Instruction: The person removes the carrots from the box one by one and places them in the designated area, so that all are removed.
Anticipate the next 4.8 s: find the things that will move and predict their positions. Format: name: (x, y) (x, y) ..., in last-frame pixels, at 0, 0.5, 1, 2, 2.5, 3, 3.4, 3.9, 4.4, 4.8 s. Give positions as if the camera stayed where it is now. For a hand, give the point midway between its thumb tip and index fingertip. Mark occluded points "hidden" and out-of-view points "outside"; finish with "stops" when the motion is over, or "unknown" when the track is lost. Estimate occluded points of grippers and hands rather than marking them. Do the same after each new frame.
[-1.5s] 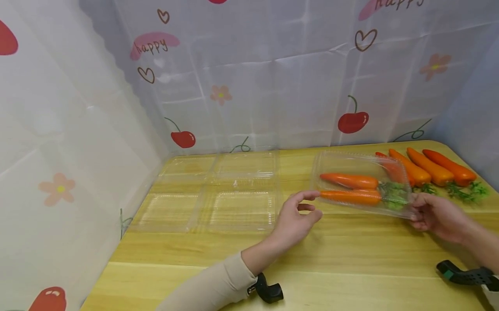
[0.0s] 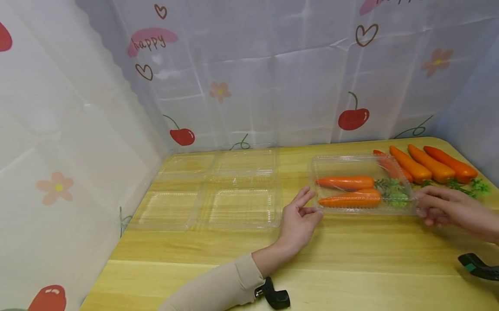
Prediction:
clear plastic clamshell box: (362, 185) (361, 185) (361, 184) (360, 185) (362, 185) (361, 185) (363, 185) (364, 182) (362, 174) (359, 169)
right hand: (415, 198) (419, 210) (418, 207) (419, 205) (423, 197) (424, 206) (428, 199) (435, 178) (431, 140) (416, 117)

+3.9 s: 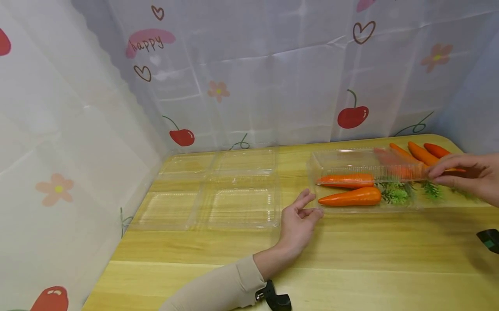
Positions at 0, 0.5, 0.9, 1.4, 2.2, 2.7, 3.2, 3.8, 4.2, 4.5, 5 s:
clear plastic clamshell box: (364, 180) (362, 172) (358, 166) (355, 162) (349, 167) (350, 175) stops
right hand: (435, 174) (431, 136) (415, 113) (395, 112) (378, 133) (376, 143) (375, 149) (370, 153) (373, 143) (364, 144) (355, 162)

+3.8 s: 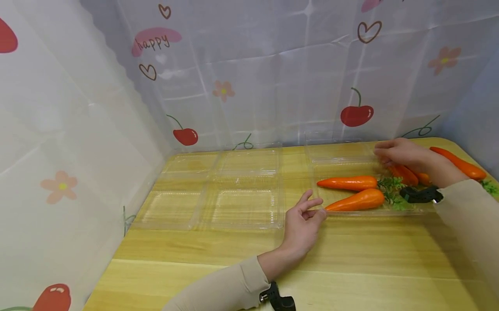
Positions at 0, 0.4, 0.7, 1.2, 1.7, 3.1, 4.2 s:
orange toy carrot: (353, 183) (353, 183) (353, 183) (353, 183) (353, 183) (352, 183) (376, 161)
right hand: (375, 153) (378, 143) (370, 144) (360, 162) (356, 172) (352, 183) (373, 161)

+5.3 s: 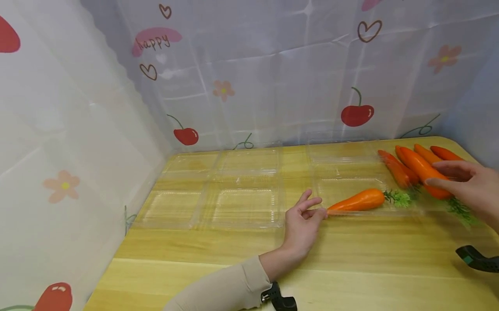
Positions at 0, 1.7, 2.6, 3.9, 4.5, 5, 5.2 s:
orange toy carrot: (425, 173) (444, 209) stops
right hand: (429, 168) (453, 200) (413, 178) (367, 182) (363, 195) (362, 200) (363, 200)

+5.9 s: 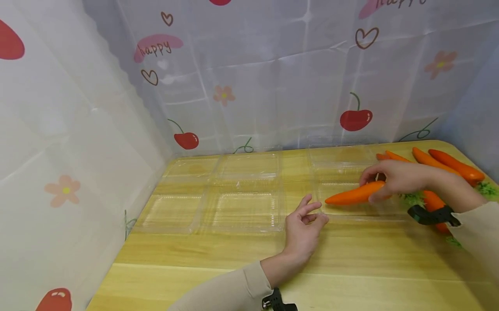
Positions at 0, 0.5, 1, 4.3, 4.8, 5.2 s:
orange toy carrot: (359, 194) (373, 175) (395, 164) hidden (484, 218) (484, 218)
right hand: (367, 194) (378, 177) (401, 164) unknown

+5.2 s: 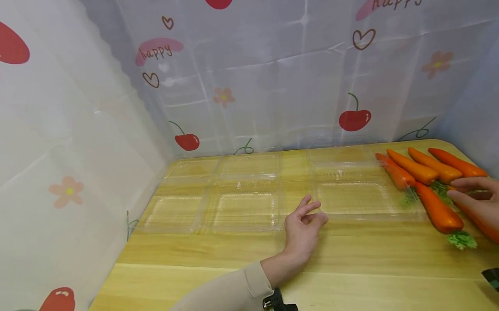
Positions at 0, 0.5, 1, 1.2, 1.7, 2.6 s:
clear plastic clamshell box: (355, 183) (356, 184) (356, 186) (354, 186) (347, 184) (331, 186)
left hand: (327, 210) (326, 211) (325, 214) (323, 214) (316, 210) (296, 212)
right hand: (438, 185) (414, 191) (411, 193) (408, 192) (399, 192) (378, 198)

